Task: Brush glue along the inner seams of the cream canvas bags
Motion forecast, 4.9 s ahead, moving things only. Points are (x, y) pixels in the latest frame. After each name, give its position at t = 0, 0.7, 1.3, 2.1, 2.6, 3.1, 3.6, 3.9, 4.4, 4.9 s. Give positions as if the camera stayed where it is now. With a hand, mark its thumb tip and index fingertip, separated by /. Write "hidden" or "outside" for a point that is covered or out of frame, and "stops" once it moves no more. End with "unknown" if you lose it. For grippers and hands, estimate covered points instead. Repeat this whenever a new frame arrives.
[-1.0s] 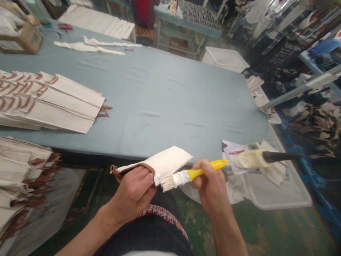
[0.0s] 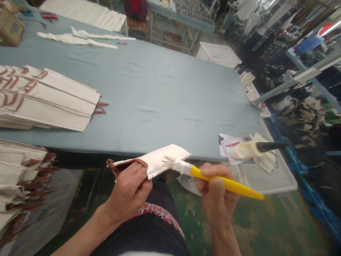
yellow-handled glue brush: (205, 176) (205, 184) (207, 190) (243, 182) (225, 203) (222, 186) (225, 193) (235, 192) (210, 178) (214, 172)
cream canvas bag with brown lining: (155, 160) (153, 159) (164, 162) (165, 171) (166, 172) (174, 177) (179, 183) (180, 174) (181, 163) (179, 158)
left hand: (148, 172)/(154, 184) (146, 169)/(154, 178) (153, 172)/(161, 180) (153, 171)/(163, 171) (161, 164)/(168, 158) (165, 177)/(173, 167) (176, 179)/(179, 162) (177, 168)/(179, 155) (185, 153)/(181, 145) (179, 152)/(177, 138)
right hand: (215, 176)/(203, 176) (199, 196)/(189, 188) (203, 207)/(193, 200) (245, 192)/(231, 188) (224, 219)/(215, 207) (225, 202)/(214, 193) (223, 204)/(216, 194) (228, 202)/(225, 194) (199, 179)/(194, 177) (203, 169)/(203, 168)

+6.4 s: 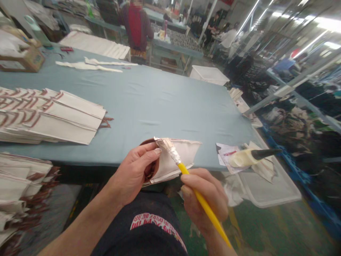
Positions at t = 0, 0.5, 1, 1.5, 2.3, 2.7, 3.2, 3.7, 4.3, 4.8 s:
yellow-handled glue brush: (192, 183) (189, 179) (180, 177) (157, 175) (207, 136) (227, 125) (234, 164) (218, 172) (215, 168) (219, 152)
cream canvas bag with brown lining: (168, 161) (162, 161) (152, 158) (140, 153) (180, 162) (199, 159) (183, 180) (176, 172) (179, 170) (184, 167)
left hand: (170, 151)/(166, 158) (163, 151)/(159, 160) (153, 151)/(150, 161) (141, 146)/(136, 161) (176, 149)/(176, 151) (183, 176)/(188, 171) (181, 184)/(184, 183) (176, 186)/(182, 183) (175, 182)/(183, 181) (182, 179)/(191, 183)
right hand: (185, 182)/(181, 177) (180, 179)/(177, 175) (172, 178)/(167, 174) (151, 176)/(148, 170) (207, 132)/(201, 131) (232, 116)/(218, 120) (238, 162)/(226, 164) (218, 173)/(209, 176) (212, 167)/(206, 172) (213, 146)/(213, 159)

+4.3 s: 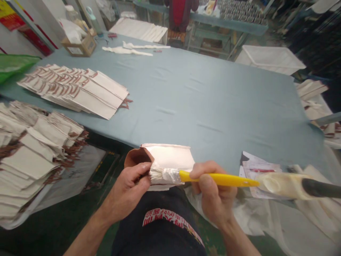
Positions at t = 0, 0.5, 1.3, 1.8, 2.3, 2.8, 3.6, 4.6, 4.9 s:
yellow-handled glue brush: (200, 178) (212, 159) (216, 157) (204, 146) (213, 149) (200, 148) (209, 159) (190, 170) (200, 176)
cream canvas bag with brown lining: (161, 164) (169, 163) (172, 162) (181, 170) (177, 166) (174, 167) (167, 162) (163, 177) (160, 184)
left hand: (151, 175)/(163, 177) (160, 174)/(170, 184) (160, 174)/(169, 182) (169, 172)/(176, 179) (167, 169)/(176, 171) (167, 169)/(175, 172) (166, 156)/(170, 150) (163, 159)/(170, 155) (160, 164)/(167, 160)
right hand: (196, 176)/(186, 178) (205, 148)/(202, 165) (212, 143)/(209, 161) (208, 127)/(195, 146) (220, 138)/(208, 148) (211, 138)/(197, 147) (208, 155)/(197, 157) (182, 174)/(175, 169) (198, 176)/(187, 171)

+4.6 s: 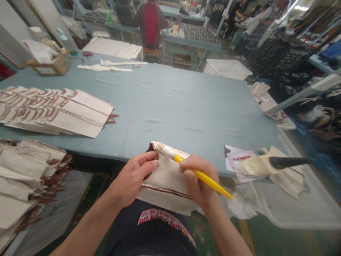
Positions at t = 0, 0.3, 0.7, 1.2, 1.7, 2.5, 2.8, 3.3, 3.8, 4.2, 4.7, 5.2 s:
yellow-handled glue brush: (189, 166) (197, 170) (190, 171) (191, 159) (197, 172) (190, 179) (181, 181) (181, 177) (174, 172) (194, 175) (184, 149) (211, 135)
cream canvas bag with brown lining: (168, 179) (166, 186) (165, 187) (164, 179) (163, 172) (161, 175) (160, 174) (156, 169) (156, 168) (158, 164) (159, 172) (171, 160)
left hand: (166, 164)/(170, 159) (164, 169)/(168, 164) (162, 171)/(166, 167) (161, 166)/(163, 162) (160, 158)/(161, 157) (157, 160)/(159, 160) (159, 159)/(160, 159) (155, 155)/(155, 157) (155, 155)/(156, 154) (152, 151)/(154, 153) (156, 157)/(161, 158) (154, 173)/(160, 177)
right hand: (184, 171)/(177, 169) (196, 170)/(187, 168) (193, 169)/(183, 166) (195, 163)/(186, 159) (188, 171)/(184, 169) (182, 178)/(176, 175) (175, 182)/(170, 177) (176, 176)/(171, 173) (168, 175)/(165, 172) (186, 174)/(183, 170) (182, 148)/(178, 145) (209, 129)/(203, 133)

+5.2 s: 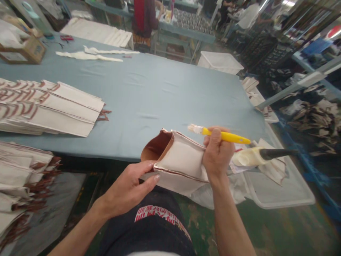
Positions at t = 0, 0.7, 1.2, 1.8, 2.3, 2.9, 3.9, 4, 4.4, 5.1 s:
yellow-handled glue brush: (216, 134) (217, 163) (208, 169) (204, 173) (221, 173) (197, 149) (202, 159) (200, 157) (182, 153) (195, 166)
cream canvas bag with brown lining: (177, 161) (164, 174) (162, 169) (163, 170) (163, 171) (164, 177) (161, 174) stops
left hand: (160, 175)/(165, 178) (156, 173)/(154, 185) (159, 173)/(162, 181) (158, 171)/(156, 183) (154, 175)/(151, 188) (157, 176)/(162, 186) (152, 180)/(156, 187) (154, 180)/(157, 187) (156, 175)/(158, 185) (158, 175)/(165, 178)
right hand: (216, 128)/(207, 131) (221, 161)/(208, 164) (211, 173)/(200, 175) (202, 177)/(193, 176) (216, 171)/(205, 176) (195, 139)/(188, 156) (199, 149)/(195, 165) (197, 147)/(193, 164) (190, 136)/(179, 153) (200, 157)/(189, 166)

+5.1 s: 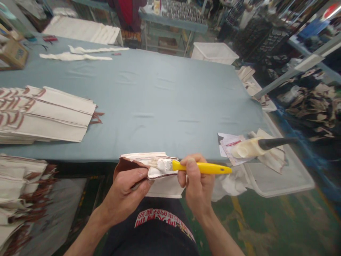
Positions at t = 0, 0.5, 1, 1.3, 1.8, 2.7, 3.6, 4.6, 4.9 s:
yellow-handled glue brush: (188, 166) (189, 182) (188, 159) (177, 155) (193, 153) (192, 165) (194, 175) (190, 176) (208, 163)
cream canvas bag with brown lining: (156, 176) (153, 171) (149, 168) (153, 176) (156, 170) (159, 177) (165, 193) (172, 199) (174, 196)
left hand: (152, 177)/(160, 180) (149, 176)/(152, 187) (149, 176)/(148, 188) (149, 174)/(152, 183) (150, 170)/(155, 177) (158, 173)/(164, 168) (150, 169)/(156, 169) (160, 174)/(159, 181) (159, 171)/(162, 175)
right hand: (192, 157)/(183, 166) (193, 172)/(183, 182) (185, 147)/(182, 162) (178, 141)/(174, 157) (199, 143)/(192, 152) (200, 158)/(189, 165) (186, 183)/(178, 180) (180, 182)/(175, 182) (205, 170)/(196, 169)

